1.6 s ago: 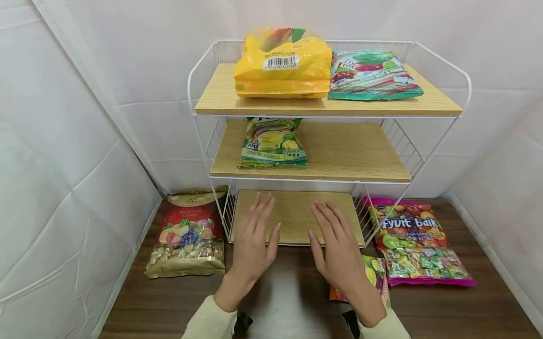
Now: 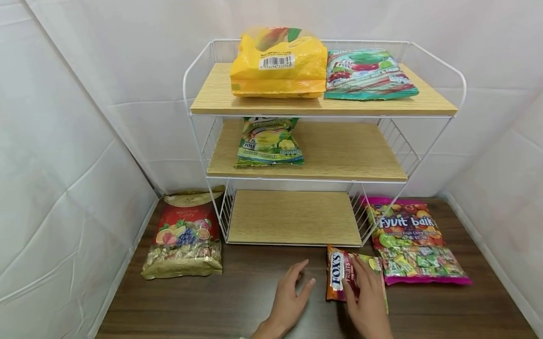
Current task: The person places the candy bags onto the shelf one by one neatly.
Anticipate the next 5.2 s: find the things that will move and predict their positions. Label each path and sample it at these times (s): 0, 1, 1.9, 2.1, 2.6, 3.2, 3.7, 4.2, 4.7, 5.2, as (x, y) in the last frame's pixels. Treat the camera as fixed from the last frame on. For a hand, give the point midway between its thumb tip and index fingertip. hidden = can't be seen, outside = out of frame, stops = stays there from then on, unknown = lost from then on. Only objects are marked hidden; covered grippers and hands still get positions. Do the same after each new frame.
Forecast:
orange and magenta Fox's Fruits candy bag: (356, 277) (355, 276) (354, 275) (353, 274) (351, 277) (347, 279) (343, 280) (339, 281) (335, 281) (334, 281)
left hand: (313, 265) (332, 282) (339, 298) (337, 300) (331, 299) (321, 292) (315, 283) (312, 271) (309, 265) (311, 282)
right hand: (347, 265) (358, 269) (352, 266) (352, 266) (349, 270) (344, 279) (337, 283) (332, 286) (333, 287) (348, 279)

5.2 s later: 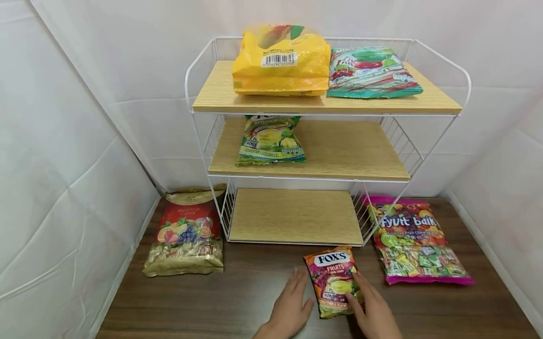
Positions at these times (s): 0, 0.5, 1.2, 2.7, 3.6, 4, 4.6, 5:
orange and magenta Fox's Fruits candy bag: (335, 281) (335, 281) (335, 279) (327, 270) (335, 256) (340, 246) (347, 229) (350, 214)
left hand: (312, 281) (319, 287) (322, 289) (315, 270) (319, 264) (323, 258) (327, 244) (329, 228)
right hand: (349, 279) (356, 280) (353, 282) (341, 275) (352, 267) (357, 261) (360, 250) (360, 238)

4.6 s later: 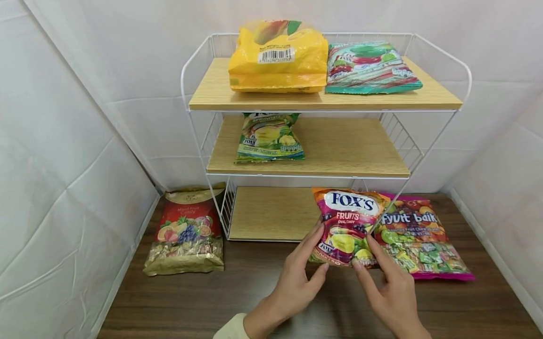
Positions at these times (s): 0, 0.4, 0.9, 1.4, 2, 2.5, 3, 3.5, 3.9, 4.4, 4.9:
orange and magenta Fox's Fruits candy bag: (347, 227) (350, 211) (354, 194) (355, 187) (353, 178) (351, 170) (350, 164) (352, 159) (351, 155) (349, 155) (349, 150)
left hand: (327, 242) (329, 226) (333, 209) (335, 202) (333, 194) (334, 193) (334, 190) (333, 184) stops
right hand: (360, 247) (360, 235) (365, 220) (367, 210) (368, 203) (366, 196) (368, 186) (367, 177) (366, 172) (369, 182) (363, 187)

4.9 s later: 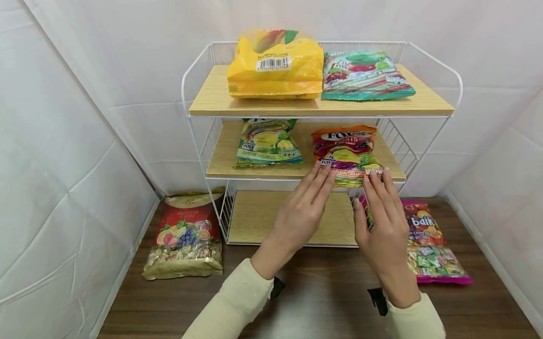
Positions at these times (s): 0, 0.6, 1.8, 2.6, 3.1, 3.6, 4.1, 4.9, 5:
orange and magenta Fox's Fruits candy bag: (345, 154) (342, 150) (339, 146) stops
right hand: (359, 190) (358, 185) (351, 190) (349, 186) (348, 186) (347, 189) (347, 191) (306, 225) (297, 230)

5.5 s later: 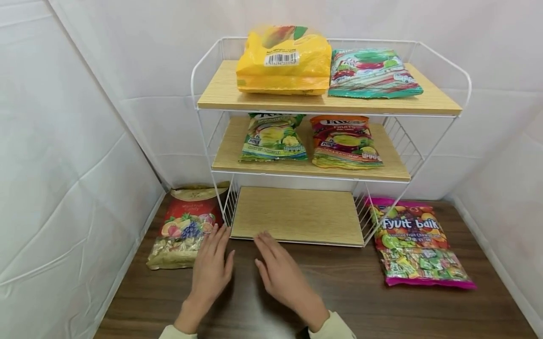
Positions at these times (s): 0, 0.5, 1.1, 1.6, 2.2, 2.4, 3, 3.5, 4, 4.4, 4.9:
red and gold mixed fruit candy bag: (191, 227) (191, 227) (191, 228) (190, 227) (191, 232) (192, 233) (193, 237) (195, 244) (195, 252) (195, 258) (198, 259)
left hand: (236, 237) (204, 237) (201, 239) (203, 240) (207, 245) (209, 247) (211, 250) (215, 253) (222, 258) (232, 262) (234, 265)
right hand: (259, 245) (233, 256) (218, 265) (218, 269) (222, 270) (224, 270) (228, 271) (236, 270) (246, 266) (247, 259) (248, 257)

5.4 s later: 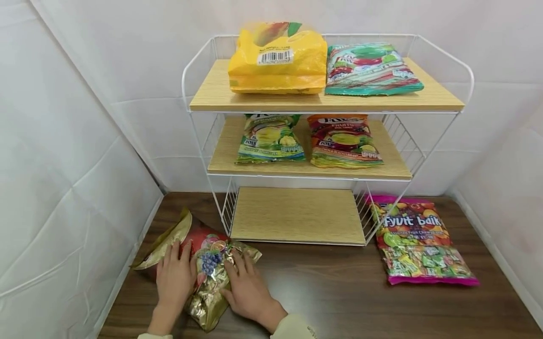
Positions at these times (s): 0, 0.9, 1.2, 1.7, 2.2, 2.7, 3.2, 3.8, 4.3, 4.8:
red and gold mixed fruit candy bag: (197, 266) (205, 274) (213, 279) (223, 284) (236, 286) (250, 288) (261, 288) (272, 288) stops
left hand: (200, 247) (207, 250) (213, 256) (223, 262) (236, 266) (251, 269) (262, 269) (273, 269) (277, 271) (273, 295)
right hand: (227, 270) (234, 270) (243, 266) (254, 262) (266, 265) (279, 268) (289, 268) (301, 270) (306, 269) (293, 260)

